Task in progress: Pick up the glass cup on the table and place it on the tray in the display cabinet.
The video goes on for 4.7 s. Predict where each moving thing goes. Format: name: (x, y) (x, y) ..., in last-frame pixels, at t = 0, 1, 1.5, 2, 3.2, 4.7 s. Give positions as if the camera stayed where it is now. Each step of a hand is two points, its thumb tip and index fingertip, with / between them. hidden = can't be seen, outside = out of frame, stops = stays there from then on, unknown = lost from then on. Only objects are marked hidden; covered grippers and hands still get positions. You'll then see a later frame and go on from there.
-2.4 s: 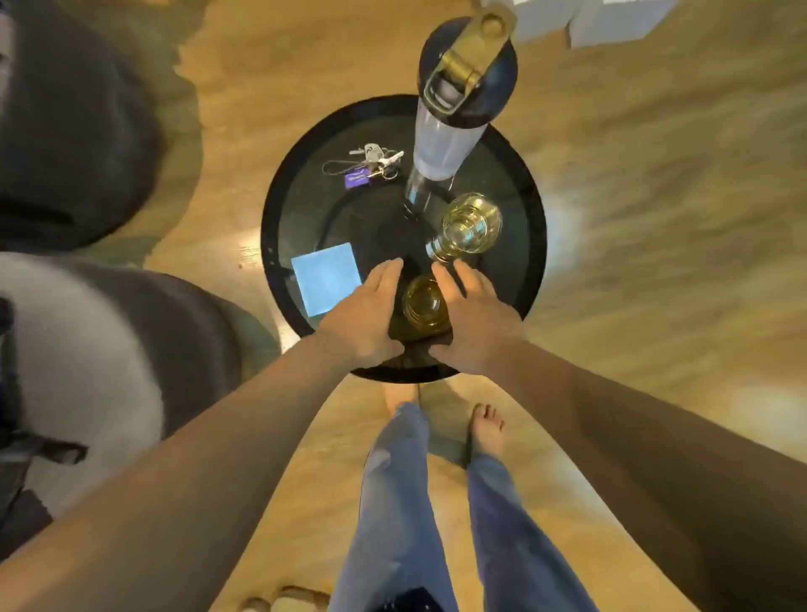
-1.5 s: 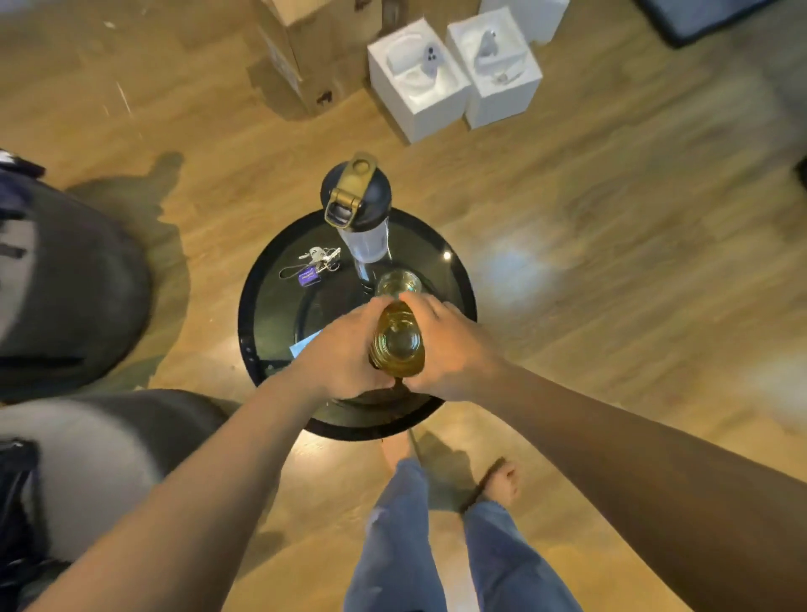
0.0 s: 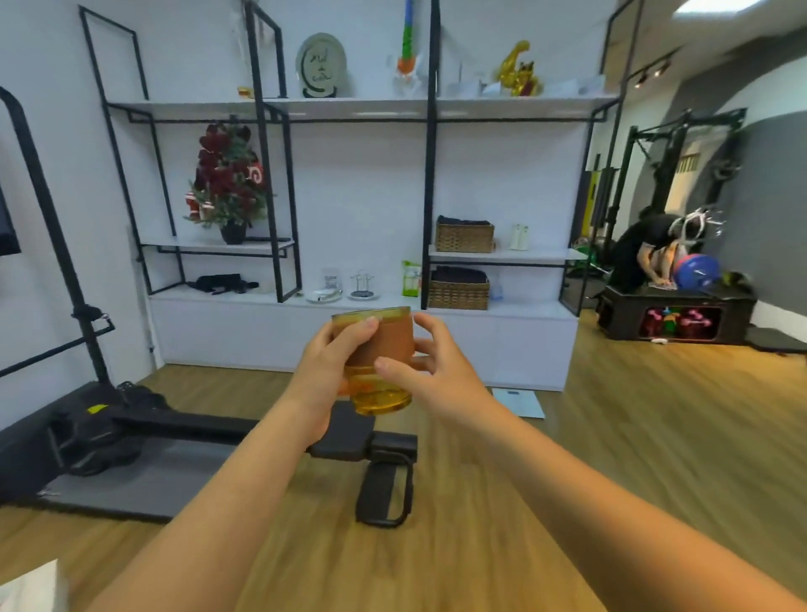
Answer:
amber glass cup with brown sleeve: (376, 358) (530, 263) (511, 248) (457, 248) (377, 252) (358, 281)
left hand: (374, 321)/(373, 320) (524, 250)/(524, 254) (505, 243)/(505, 249) (464, 245)/(448, 248) (382, 252)/(375, 248) (361, 284)/(358, 281)
right hand: (373, 358)/(406, 309) (530, 268)/(543, 256) (513, 242)/(519, 235) (460, 235)/(455, 247) (374, 250)/(371, 246) (361, 276)/(360, 279)

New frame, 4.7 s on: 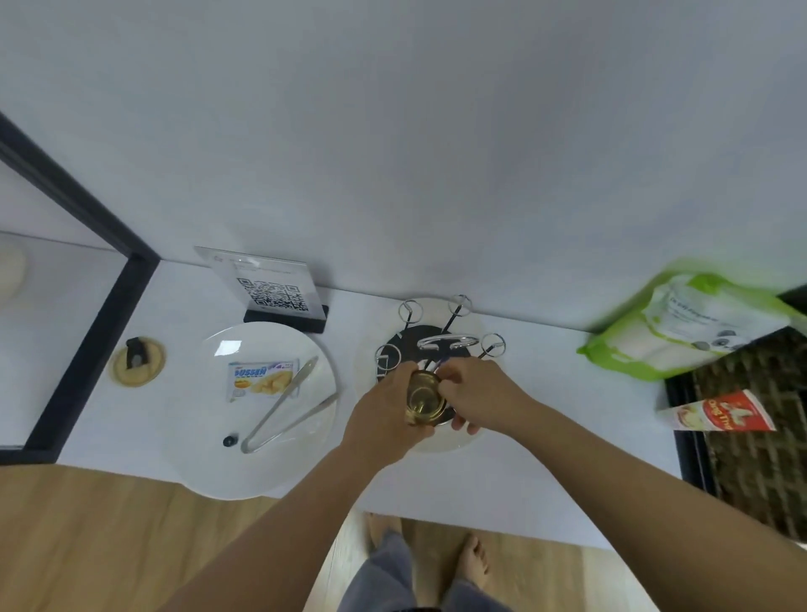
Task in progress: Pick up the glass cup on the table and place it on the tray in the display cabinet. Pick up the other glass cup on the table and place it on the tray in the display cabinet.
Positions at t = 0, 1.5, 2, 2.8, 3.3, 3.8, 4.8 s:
left hand: (439, 430)/(421, 373) outside unknown
right hand: (446, 384)/(434, 384) outside unknown

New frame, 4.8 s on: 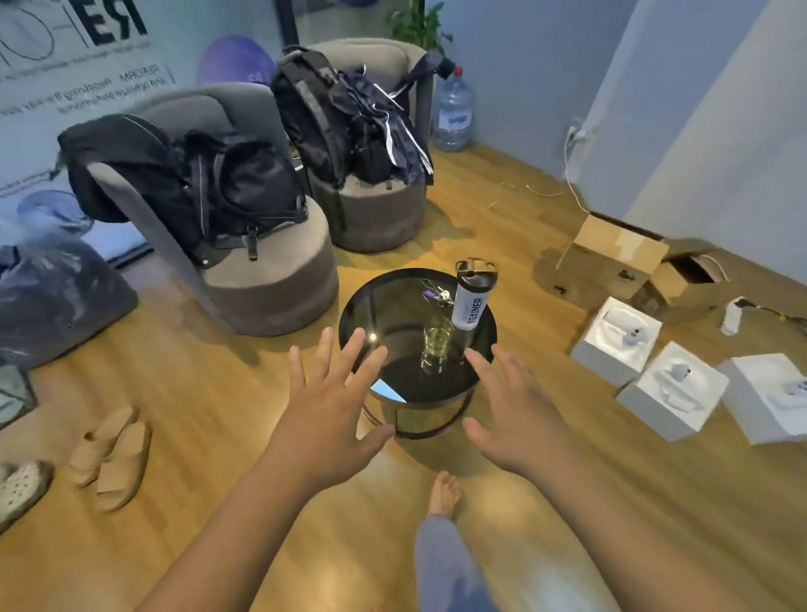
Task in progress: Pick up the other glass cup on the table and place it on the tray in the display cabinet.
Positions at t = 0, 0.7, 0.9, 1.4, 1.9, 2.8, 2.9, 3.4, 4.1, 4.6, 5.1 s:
clear yellow-tinted glass cup: (436, 341) (436, 341) (436, 341) (436, 341) (431, 337) (455, 102) (455, 80) (426, 68) (357, 152) (422, 317) hidden
left hand: (396, 420)/(384, 345) (415, 259)/(412, 224) (425, 286)/(429, 252) (422, 321)/(435, 295) (424, 335)/(436, 310) (463, 128)/(445, 87) (463, 109)/(443, 66) (433, 79)/(405, 39) (351, 176)/(365, 112) (393, 344)/(475, 240) unknown
right hand: (466, 414)/(471, 345) (443, 270)/(448, 231) (441, 292)/(448, 257) (425, 333)/(442, 300) (428, 343)/(439, 315) (445, 91)/(460, 63) (455, 65)/(465, 43) (447, 57)/(444, 52) (307, 96)/(391, 53) (352, 209)/(547, 193) unknown

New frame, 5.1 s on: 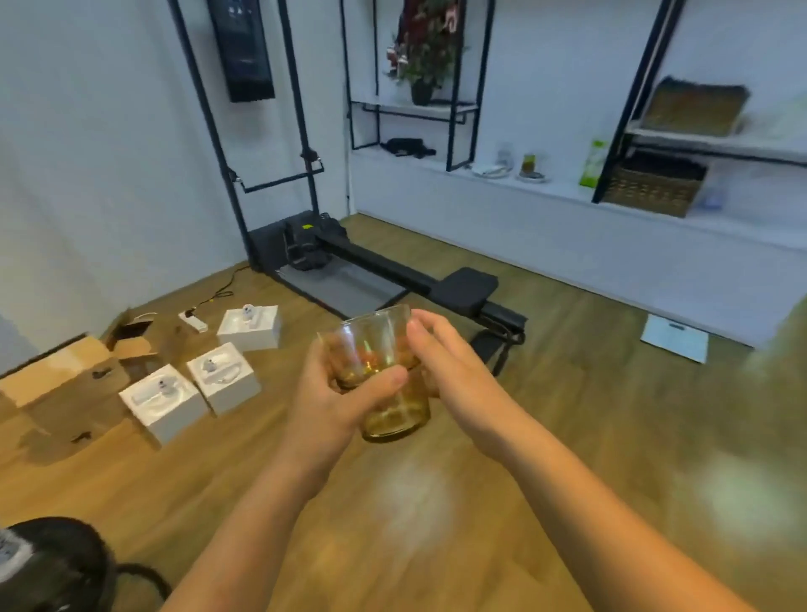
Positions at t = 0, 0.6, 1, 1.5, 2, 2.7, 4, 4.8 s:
clear yellow-tinted glass cup: (381, 372) (535, 257) (586, 224) (663, 197) (735, 183) (762, 159) (604, 131) (514, 119)
left hand: (406, 379)/(369, 333) (551, 258)/(544, 254) (580, 210)/(566, 215) (672, 193)/(648, 190) (740, 187)/(720, 185) (768, 171)/(752, 165) (611, 133)/(601, 125) (519, 120)/(508, 114)
right hand: (405, 323)/(400, 309) (558, 243)/(545, 264) (598, 209)/(600, 221) (678, 180)/(675, 189) (742, 165)/(751, 177) (750, 152)/(771, 146) (602, 128)/(597, 120) (516, 114)/(504, 112)

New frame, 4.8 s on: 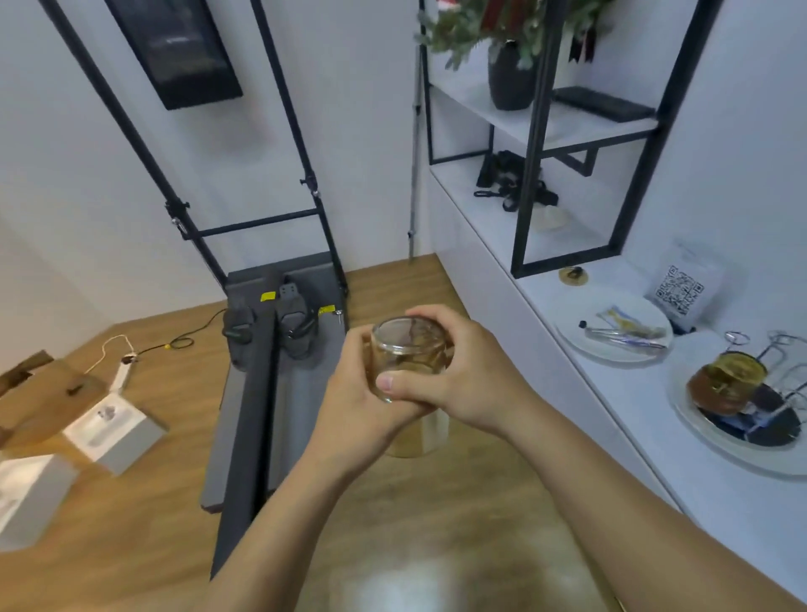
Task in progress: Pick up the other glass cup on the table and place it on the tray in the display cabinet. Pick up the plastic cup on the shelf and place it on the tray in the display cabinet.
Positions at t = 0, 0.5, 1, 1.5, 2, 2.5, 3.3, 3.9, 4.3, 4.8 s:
clear yellow-tinted glass cup: (411, 382) (600, 275) (730, 228) outside outside (796, 328) (795, 337) hidden hidden hidden
left hand: (437, 401)/(405, 334) (619, 293)/(605, 251) (726, 256)/(734, 212) outside outside (780, 345)/(806, 330) (784, 347)/outside (669, 219)/(674, 196) (510, 195)/(506, 179) (350, 198)/(343, 187)
right hand: (381, 387)/(400, 316) (575, 266)/(604, 237) (699, 222)/(752, 200) outside outside outside/(801, 328) outside (754, 229)/(760, 219) (564, 190)/(559, 180) (388, 188)/(382, 181)

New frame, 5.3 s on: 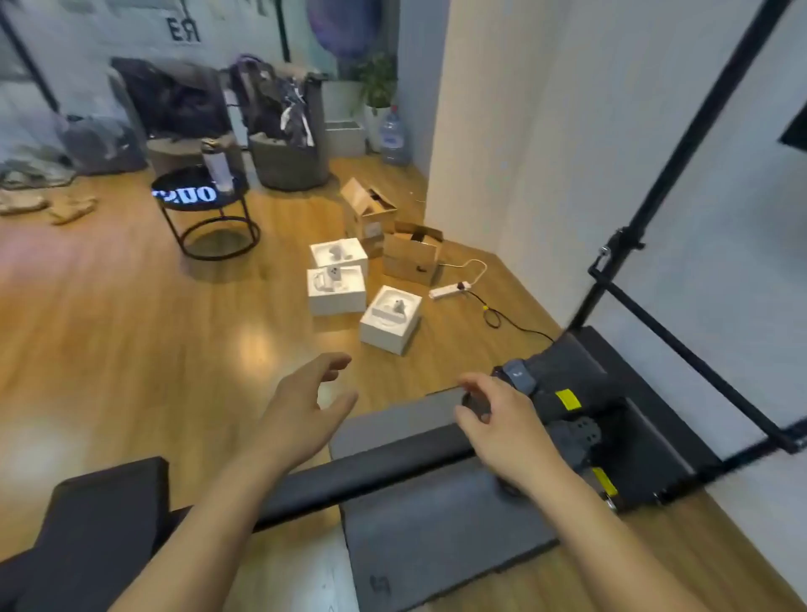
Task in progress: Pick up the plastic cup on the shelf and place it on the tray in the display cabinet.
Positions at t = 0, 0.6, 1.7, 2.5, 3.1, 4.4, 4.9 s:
left hand: (355, 390)/(354, 358) outside unknown
right hand: (458, 402)/(453, 374) outside unknown

